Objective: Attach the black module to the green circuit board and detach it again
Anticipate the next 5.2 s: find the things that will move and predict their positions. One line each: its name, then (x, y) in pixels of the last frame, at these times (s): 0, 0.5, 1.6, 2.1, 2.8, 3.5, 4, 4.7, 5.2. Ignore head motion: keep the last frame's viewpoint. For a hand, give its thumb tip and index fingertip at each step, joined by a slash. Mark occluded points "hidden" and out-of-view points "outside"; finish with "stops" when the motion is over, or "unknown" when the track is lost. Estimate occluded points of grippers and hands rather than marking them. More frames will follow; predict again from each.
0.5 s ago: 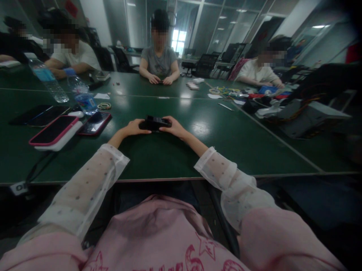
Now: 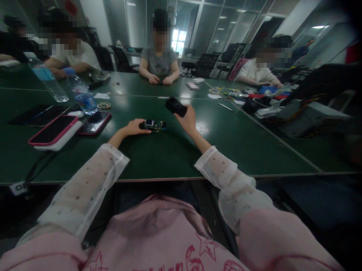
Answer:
black plastic module casing: (176, 107) (183, 115) (183, 115) (171, 107) (158, 123) stops
right hand: (175, 114)/(182, 106) (179, 118)/(190, 112) (179, 119)/(188, 110) (171, 113)/(176, 104) (161, 131)/(160, 119) (161, 133)/(159, 121) (160, 133)/(160, 120) (159, 131)/(160, 120) (159, 129)/(160, 119)

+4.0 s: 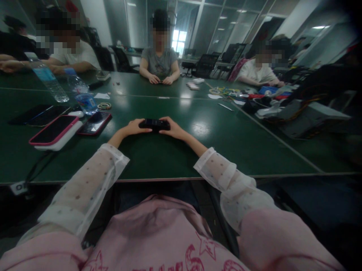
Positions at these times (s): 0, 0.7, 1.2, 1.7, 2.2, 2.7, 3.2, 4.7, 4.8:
black plastic module casing: (156, 125) (155, 125) (157, 123) (160, 117) (184, 109) (180, 115) (177, 112) (179, 104) (176, 104)
right hand: (160, 133)/(160, 121) (159, 131)/(160, 120) (159, 129)/(160, 119) (163, 123)/(164, 112) (183, 113)/(189, 107) (180, 120)/(186, 112) (178, 118)/(182, 110) (179, 111)/(184, 102) (178, 110)/(183, 99)

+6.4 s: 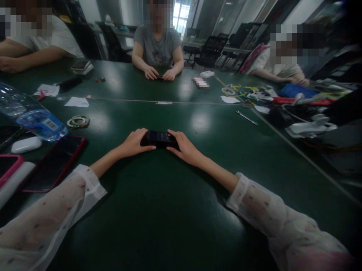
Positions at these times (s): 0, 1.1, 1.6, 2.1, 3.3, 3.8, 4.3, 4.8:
black plastic module casing: (162, 139) (162, 140) (165, 139) (165, 138) (187, 119) (189, 123) stops
right hand: (168, 148)/(167, 131) (168, 149)/(168, 132) (169, 147)/(170, 132) (170, 147)/(171, 129) (187, 130)/(198, 116) (189, 128)/(197, 121) stops

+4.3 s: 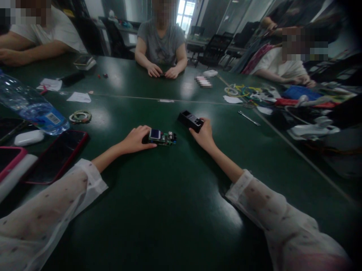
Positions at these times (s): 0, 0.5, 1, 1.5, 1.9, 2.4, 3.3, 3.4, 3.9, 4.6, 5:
black plastic module casing: (191, 121) (191, 121) (193, 117) (172, 128) (168, 134) (162, 137) (161, 137) (161, 137) (161, 137) (164, 137) (167, 132)
right hand: (191, 129)/(199, 118) (191, 129)/(199, 118) (193, 124)/(201, 114) (178, 138)/(182, 121) (173, 144)/(175, 124) (168, 150)/(168, 126) (167, 151)/(176, 124) (167, 151)/(175, 124) (169, 149)/(164, 132) (173, 145)/(168, 130) (175, 141)/(173, 125)

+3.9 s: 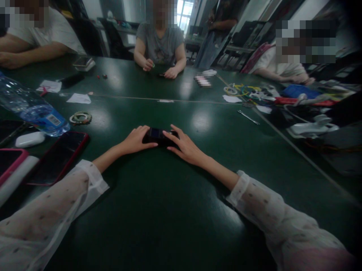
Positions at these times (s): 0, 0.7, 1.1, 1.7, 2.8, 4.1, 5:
black plastic module casing: (161, 137) (164, 137) (167, 132) (193, 119) (191, 124) (173, 125) (163, 137)
left hand: (158, 145)/(154, 133) (157, 147)/(154, 133) (157, 146)/(155, 132) (157, 145)/(155, 133) (157, 145)/(155, 134) (157, 145)/(155, 133) (156, 146)/(155, 124)
right hand: (169, 149)/(164, 132) (173, 145)/(168, 130) (175, 141)/(173, 125) (196, 125)/(202, 113) (193, 127)/(199, 120) (180, 135)/(186, 118) (172, 141)/(174, 124)

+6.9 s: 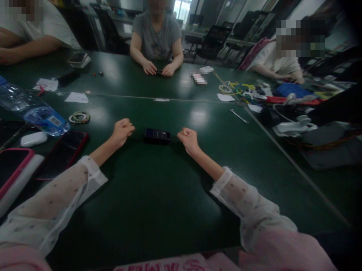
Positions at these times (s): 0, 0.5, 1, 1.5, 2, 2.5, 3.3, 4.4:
black plastic module casing: (157, 136) (157, 136) (157, 136) (158, 135) (169, 123) (185, 123) (183, 123) (165, 126)
left hand: (134, 130)/(122, 127) (136, 130)/(125, 130) (139, 134)/(141, 136) (142, 136)/(147, 132) stops
right hand: (178, 136)/(188, 137) (178, 135)/(188, 138) (162, 144)/(164, 126) (162, 143)/(163, 128) (170, 133)/(178, 118) (183, 128)/(193, 119) (183, 128)/(192, 119) (170, 134)/(174, 119)

